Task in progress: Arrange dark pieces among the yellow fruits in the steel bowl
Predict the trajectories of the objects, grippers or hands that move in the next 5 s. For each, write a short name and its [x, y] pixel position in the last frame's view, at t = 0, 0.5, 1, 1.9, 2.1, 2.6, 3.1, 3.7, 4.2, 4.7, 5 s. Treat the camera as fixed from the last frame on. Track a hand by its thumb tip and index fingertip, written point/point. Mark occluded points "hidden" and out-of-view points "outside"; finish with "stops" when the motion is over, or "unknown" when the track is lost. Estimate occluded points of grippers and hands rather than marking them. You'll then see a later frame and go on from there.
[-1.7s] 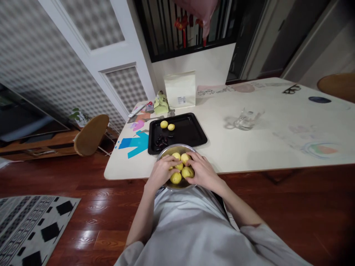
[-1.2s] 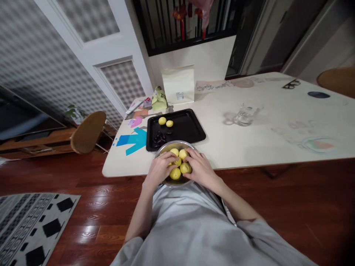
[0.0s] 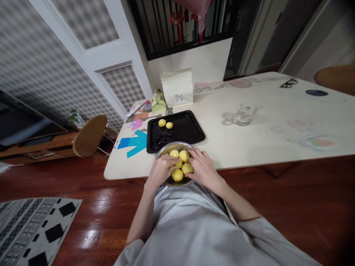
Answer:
small yellow fruit: [169, 126] [169, 126] [170, 126] [166, 156] stops
large yellow fruit: [162, 123] [162, 123] [162, 123] [162, 123] [162, 123] [162, 123] [163, 124] [163, 125] [176, 147] [189, 148] [189, 148]
left hand: [177, 167]/[182, 162] [178, 168]/[183, 162] [168, 133]/[173, 125] [170, 159]/[172, 153] [169, 163]/[171, 157] [169, 156]/[172, 148] [164, 129]/[167, 121] [163, 130]/[165, 122] [177, 152]/[180, 141] [175, 176]/[172, 148] [179, 197]/[176, 155]
right hand: [186, 174]/[187, 165] [186, 173]/[185, 164] [185, 167]/[183, 163] stops

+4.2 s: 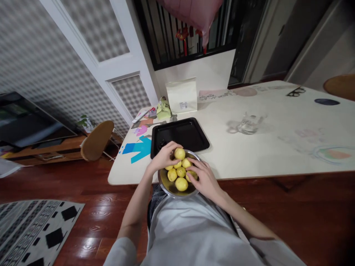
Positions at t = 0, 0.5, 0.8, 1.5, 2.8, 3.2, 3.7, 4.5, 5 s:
large yellow fruit: [180, 154] [192, 156] stops
left hand: [181, 159]/[184, 148] [178, 184]/[176, 155] [182, 207]/[179, 162] [171, 197]/[170, 157] [164, 152]/[166, 149] [174, 159]/[176, 156] [168, 145]/[166, 142] [168, 147]/[170, 143] [167, 147]/[167, 142]

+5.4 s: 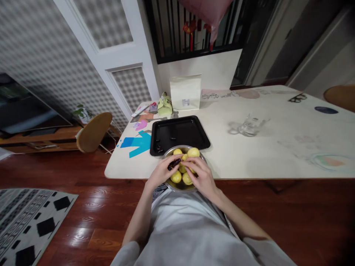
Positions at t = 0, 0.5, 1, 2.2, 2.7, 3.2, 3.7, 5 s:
handful of dark oblong grapes: [174, 163] [177, 167] [174, 166] [178, 169] [177, 168] [174, 165] [175, 166] [180, 168]
left hand: [179, 165]/[183, 156] [182, 170]/[185, 153] [180, 166]/[182, 149] [184, 168]/[185, 150] [182, 166]/[181, 149] [179, 161]/[178, 148] [180, 163]/[181, 149] [180, 167]/[182, 148]
right hand: [188, 167]/[181, 163] [187, 165]/[182, 164] [194, 165]/[192, 164] [185, 173]/[184, 173] [181, 172]/[181, 173] [187, 170]/[186, 169] [188, 173]/[187, 170] [185, 165]/[183, 164]

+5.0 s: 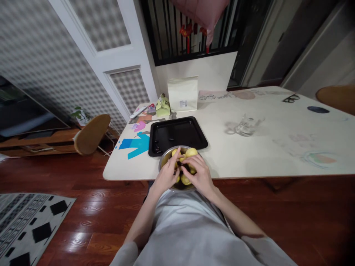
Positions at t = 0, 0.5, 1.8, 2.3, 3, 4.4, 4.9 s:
handful of dark oblong grapes: [179, 168] [171, 166] [176, 166] [182, 165] stops
left hand: [178, 168]/[180, 148] [177, 161]/[178, 163] [178, 168]/[180, 154] [165, 167]/[166, 153] [168, 168]/[171, 159] [164, 144]/[166, 139] [161, 143]/[166, 141]
right hand: [184, 165]/[181, 164] [187, 160]/[182, 161] [176, 174]/[172, 175] [185, 160]/[180, 159] [182, 161]/[178, 162] [190, 168]/[186, 169] [191, 168]/[186, 169]

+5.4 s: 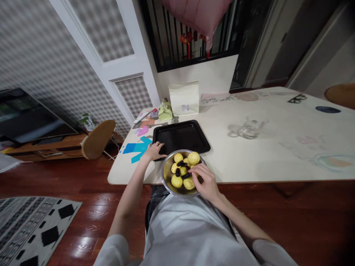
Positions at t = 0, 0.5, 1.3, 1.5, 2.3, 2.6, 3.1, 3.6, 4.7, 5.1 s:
small handful of dark oblong grapes: [161, 149] [161, 151] [159, 146] [163, 157] [172, 171] [169, 169] [170, 169] [174, 172] [171, 167] [172, 168]
left hand: [166, 156]/[165, 146] [165, 155]/[162, 154] [166, 143]/[163, 149] [171, 152]/[169, 158] [181, 168]/[180, 168] [178, 163]/[177, 166] [178, 163]/[177, 166] [185, 171]/[183, 165] [171, 162]/[176, 162] [173, 162]/[178, 161]
right hand: [193, 173]/[188, 174] [193, 172]/[189, 174] [193, 172]/[188, 174] [192, 172]/[187, 173] [184, 173]/[181, 173] [196, 167]/[193, 166] [193, 169]/[193, 169] [184, 176]/[181, 173] [188, 172]/[184, 169] [184, 175]/[181, 171]

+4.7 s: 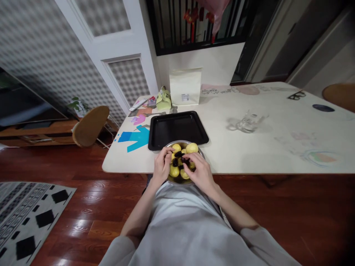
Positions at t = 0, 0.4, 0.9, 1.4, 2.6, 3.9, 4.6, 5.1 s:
small handful of dark oblong grapes: [169, 157] [170, 158] [172, 159] [175, 161] [177, 163] [183, 161] stops
right hand: [185, 163]/[182, 159] [181, 166]/[178, 162] [179, 164]/[174, 160] [177, 166]/[174, 166] [178, 161]/[174, 159] [188, 162]/[185, 161] [177, 172]/[173, 170] [189, 158]/[186, 157]

